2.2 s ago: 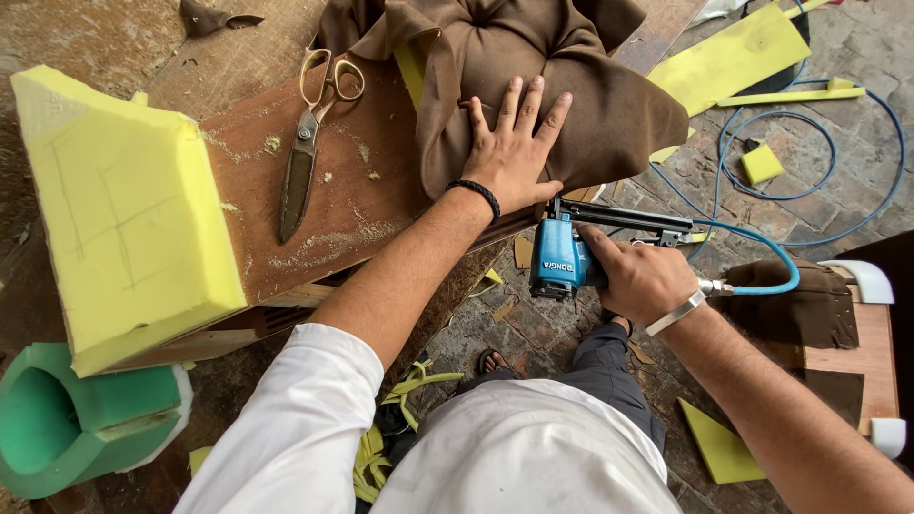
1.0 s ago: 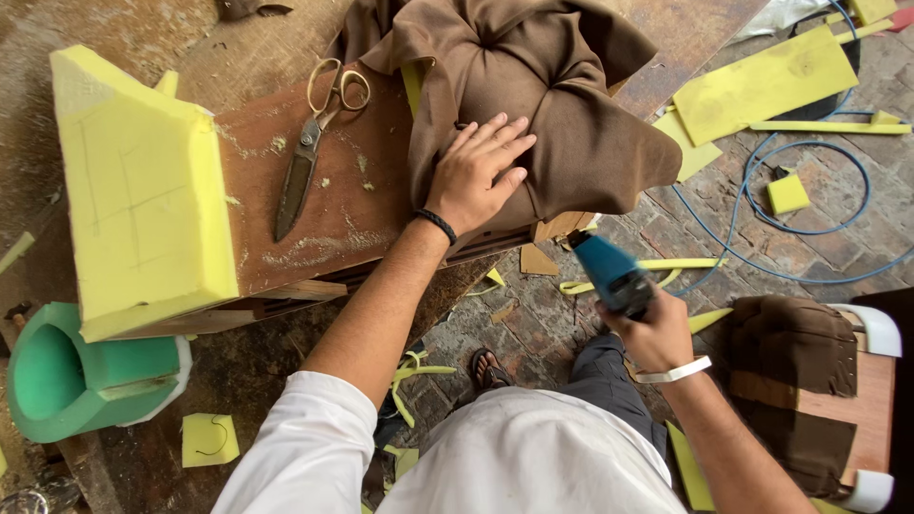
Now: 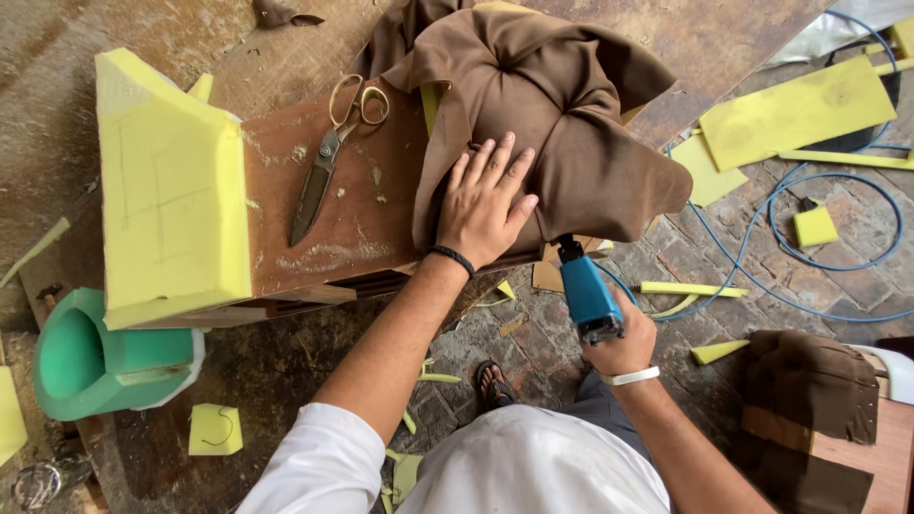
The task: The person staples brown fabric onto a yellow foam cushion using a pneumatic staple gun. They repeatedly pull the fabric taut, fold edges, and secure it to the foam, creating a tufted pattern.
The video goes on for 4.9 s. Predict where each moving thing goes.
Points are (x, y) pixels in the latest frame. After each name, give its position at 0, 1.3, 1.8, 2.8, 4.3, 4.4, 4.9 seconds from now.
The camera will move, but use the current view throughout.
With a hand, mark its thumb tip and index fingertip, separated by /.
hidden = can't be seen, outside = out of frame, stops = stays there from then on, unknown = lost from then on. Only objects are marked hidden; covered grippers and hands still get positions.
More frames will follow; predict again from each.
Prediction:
blue pneumatic staple gun: (588, 293) (542, 50) (527, 62) (527, 62) (479, 143) (481, 142) (540, 86)
left hand: (532, 192)/(529, 143) (462, 139)/(455, 119) (427, 145)/(437, 139) (444, 156)/(440, 164) (430, 189)/(446, 172) (427, 186)/(444, 173) (400, 181)/(414, 167)
right hand: (585, 318)/(599, 279) (534, 110)/(518, 51) (472, 150)/(475, 136) (470, 163)/(462, 153) (463, 160)/(480, 162) (463, 160)/(480, 163) (521, 128)/(543, 96)

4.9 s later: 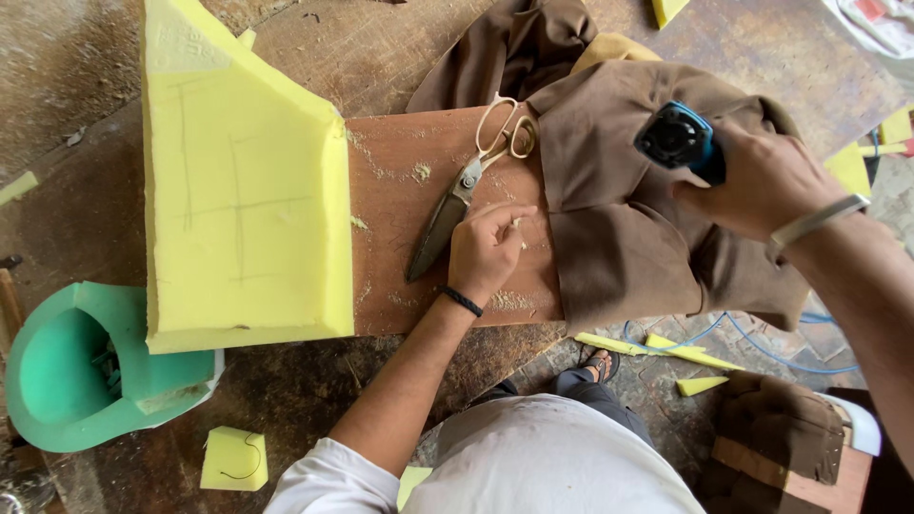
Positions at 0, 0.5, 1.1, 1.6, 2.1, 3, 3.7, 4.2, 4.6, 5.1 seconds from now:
blue pneumatic staple gun: (688, 146) (707, 177) (707, 177) (707, 177) (704, 170) (557, 368) (575, 387) (613, 377) (637, 377) (646, 312)
brown tufted upholstery fabric: (664, 197) (670, 202) (680, 233) (682, 226) (672, 186) (675, 208) (677, 211) (675, 198) (677, 191) (663, 168)
left hand: (511, 226)/(530, 212) (687, 272)/(716, 257) (679, 317)/(733, 285) (590, 310)/(672, 290) (577, 287)/(652, 265) (581, 300)/(664, 268) (663, 295)/(691, 250) (643, 300)/(709, 268) (628, 310)/(682, 258) (567, 231)/(577, 231)
right hand: (676, 195)/(704, 162) (691, 287)/(710, 278) (578, 354)/(565, 361) (669, 336)/(677, 329) (686, 214)/(749, 169) (597, 368)/(589, 405) (604, 390)/(591, 404) (650, 378)/(635, 411) (670, 372)/(653, 394) (622, 331)/(635, 354)

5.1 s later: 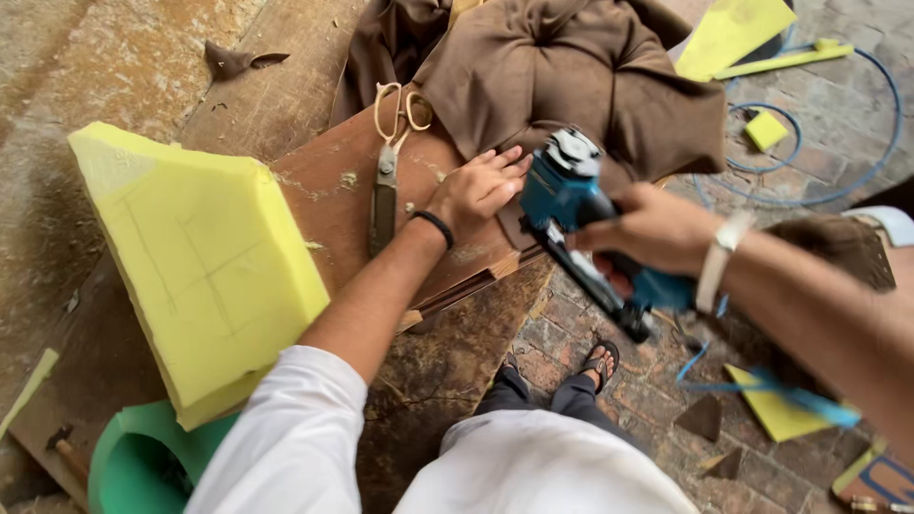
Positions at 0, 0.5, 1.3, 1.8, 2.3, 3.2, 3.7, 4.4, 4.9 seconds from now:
blue pneumatic staple gun: (588, 221) (528, 162) (636, 123) (899, 72) outside (638, 13) stops
brown tufted upholstery fabric: (571, 93) (518, 71) (531, 89) (613, 102) (626, 99) (574, 110) (633, 86) (613, 110) (602, 109)
left hand: (507, 189)/(521, 186) (436, 123)/(463, 115) (441, 130)/(461, 117) (649, 143)/(601, 88) (650, 105)/(598, 63) (619, 115)/(576, 96) (648, 98)/(635, 82) (660, 82)/(662, 91) (670, 79)/(668, 82)
right hand: (573, 248)/(598, 263) (511, 176)/(534, 188) (603, 140)/(637, 158) (850, 103)/(881, 114) (788, 41)/(753, 10) (700, 152)/(645, 147) (771, 8)/(725, 23) (712, 69)/(700, 68) (718, 60)/(672, 69)

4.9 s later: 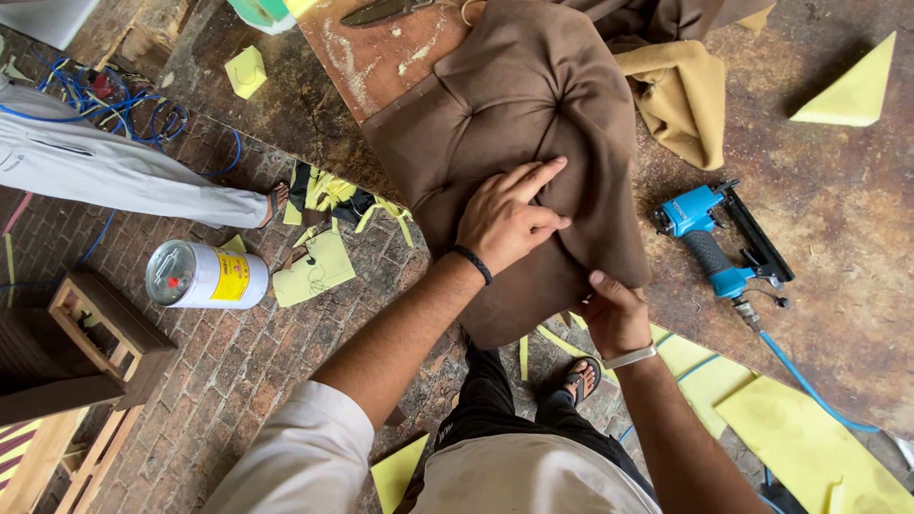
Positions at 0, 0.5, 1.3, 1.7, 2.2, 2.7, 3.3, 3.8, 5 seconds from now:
brown tufted upholstery fabric: (521, 164) (515, 147) (519, 127) (526, 132) (523, 130) (521, 130) (523, 133) (521, 138) (536, 138)
left hand: (555, 223)/(554, 223) (561, 233)/(548, 137) (553, 190)/(557, 137) (561, 215)/(560, 142) (557, 219)/(562, 144) (551, 211)/(559, 138) (566, 229)/(566, 139) (553, 214)/(562, 145) (551, 213)/(560, 151)
right hand: (592, 277)/(595, 244) (567, 250)/(576, 249) (629, 226)/(607, 210) (580, 271)/(602, 225) (632, 265)/(615, 248) (565, 278)/(574, 234) (581, 235)/(590, 219) (541, 227)/(566, 204) (678, 253)/(723, 221)

